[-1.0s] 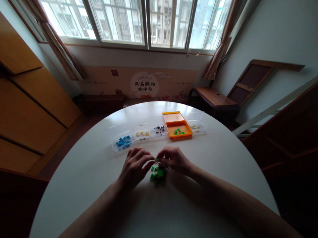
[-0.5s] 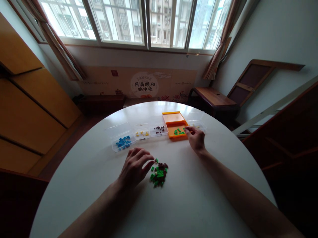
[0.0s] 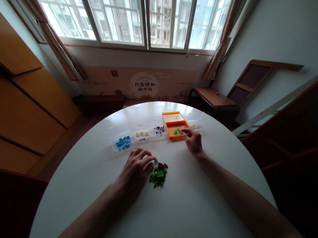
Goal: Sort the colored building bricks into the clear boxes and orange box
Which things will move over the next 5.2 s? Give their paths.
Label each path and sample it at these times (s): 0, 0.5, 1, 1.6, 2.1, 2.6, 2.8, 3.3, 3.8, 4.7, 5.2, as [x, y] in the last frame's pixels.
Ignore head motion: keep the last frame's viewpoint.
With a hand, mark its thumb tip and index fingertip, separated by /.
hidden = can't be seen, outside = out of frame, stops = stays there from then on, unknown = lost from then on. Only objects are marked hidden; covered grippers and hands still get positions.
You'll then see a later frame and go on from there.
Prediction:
small brown brick: hidden hidden hidden hidden hidden [157, 159] [157, 159] [162, 139] hidden hidden hidden
right hand: [182, 131]/[181, 132] [174, 139]/[172, 139] [170, 144]/[168, 144] [166, 149]/[164, 150] [163, 153]/[162, 154] [158, 161]/[157, 163] [159, 160]/[158, 161] [164, 139]/[162, 140] [171, 128]/[168, 127] [170, 145]/[167, 145] [168, 147]/[166, 147]

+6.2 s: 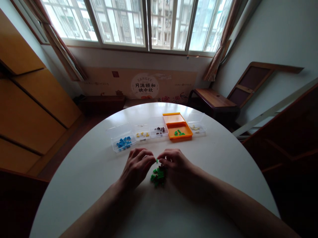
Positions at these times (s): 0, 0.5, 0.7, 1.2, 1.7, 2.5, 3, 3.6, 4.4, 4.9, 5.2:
small brown brick: [156, 160] [155, 161] [156, 160] [161, 131] hidden hidden hidden hidden hidden hidden hidden
small brown brick: hidden hidden hidden hidden hidden [156, 161] [155, 162] [161, 144] hidden hidden hidden
left hand: [153, 160]/[155, 161] [153, 161]/[153, 163] [154, 161]/[153, 163] [150, 161]/[150, 163] [152, 164]/[159, 162] [154, 162]/[155, 165] [153, 161]/[152, 163] [153, 163]/[152, 166] [155, 171]/[165, 169] [156, 167]/[156, 170] [149, 162]/[152, 164]
right hand: [160, 161]/[157, 161] [157, 165]/[154, 165] [157, 164]/[154, 163] [163, 133]/[161, 132] [168, 135]/[165, 134] [160, 157]/[158, 156] [158, 164]/[155, 164] [162, 145]/[161, 145] [168, 145]/[166, 144] [167, 151]/[164, 151] [165, 153]/[163, 153]

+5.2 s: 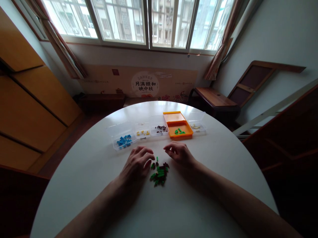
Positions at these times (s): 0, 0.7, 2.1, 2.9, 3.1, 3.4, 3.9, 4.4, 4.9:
left hand: [150, 160]/[153, 161] [155, 160]/[155, 162] [151, 159]/[152, 158] [157, 171]/[153, 168] [156, 193]/[147, 173] [153, 180]/[140, 171] [157, 176]/[146, 171] [156, 165]/[159, 166] [155, 161]/[156, 162]
right hand: [166, 151]/[164, 151] [162, 156]/[160, 156] [160, 154]/[159, 154] [167, 138]/[165, 138] [168, 168]/[166, 158] [163, 191]/[166, 172] [160, 178]/[168, 170] [166, 166]/[167, 163] [162, 165]/[162, 162]

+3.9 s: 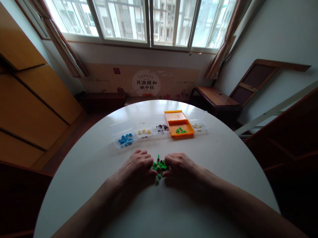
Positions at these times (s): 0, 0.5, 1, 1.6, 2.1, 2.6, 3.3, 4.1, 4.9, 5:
pile of green and brown bricks: [160, 169] [162, 168] [161, 169] [161, 169] [161, 169] [161, 169] [158, 167] [166, 166] stops
small brown brick: hidden hidden hidden [158, 162] [164, 131] hidden hidden hidden hidden hidden
small cream brick: hidden hidden hidden hidden hidden hidden hidden [158, 161] [201, 125] [203, 123]
left hand: [159, 174]/[147, 170] [158, 164]/[160, 164] [157, 159]/[158, 160] [158, 163]/[154, 168] [154, 160]/[150, 163] [140, 160]/[147, 160] [151, 161]/[151, 162] [158, 160]/[156, 163] stops
right hand: [162, 177]/[170, 168] [168, 164]/[169, 162] [164, 164]/[164, 161] [160, 163]/[160, 163] [164, 131]/[164, 132] [166, 150]/[167, 145] [157, 174]/[166, 169] [162, 162]/[158, 162] [201, 123]/[202, 123] [204, 121]/[204, 121]

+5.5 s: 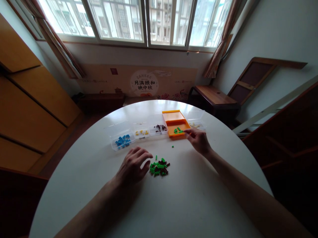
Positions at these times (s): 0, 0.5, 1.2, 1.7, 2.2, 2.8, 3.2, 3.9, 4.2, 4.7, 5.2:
small green brick: hidden hidden [157, 160] [176, 134] [184, 130] hidden hidden hidden hidden hidden hidden
small green brick: hidden hidden hidden hidden hidden [153, 166] [158, 162] [173, 136] [181, 125] [177, 132] hidden
left hand: [148, 160]/[152, 160] [148, 161]/[158, 158] [153, 160]/[154, 162] [155, 162]/[156, 161] [150, 163]/[156, 162] [152, 162]/[154, 166] [155, 164]/[156, 164] [150, 162]/[151, 164] [141, 161]/[149, 162] [147, 166]/[152, 167] [152, 162]/[154, 162]
right hand: [186, 134]/[183, 133] [168, 155]/[168, 160] [160, 161]/[158, 163] [177, 133]/[175, 135] [185, 130]/[183, 129] [175, 140]/[173, 141] [160, 165]/[156, 164] [173, 136]/[172, 136] [182, 126]/[181, 125] [178, 132]/[177, 131] [163, 151]/[160, 150]

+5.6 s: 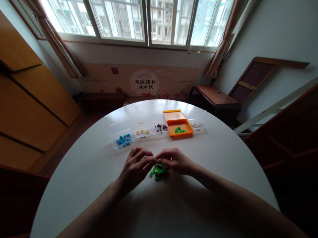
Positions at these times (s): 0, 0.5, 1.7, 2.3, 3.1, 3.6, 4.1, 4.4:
small green brick: [156, 159] [174, 132] hidden hidden hidden hidden hidden hidden
small green brick: hidden hidden [154, 167] [157, 161] [183, 127] [179, 131] hidden hidden
right hand: [157, 162]/[154, 162] [175, 134]/[173, 133] [168, 148]/[165, 148] [159, 163]/[156, 163] [184, 128]/[183, 126] [181, 133]/[179, 132] [176, 138]/[174, 138] [165, 153]/[163, 153]

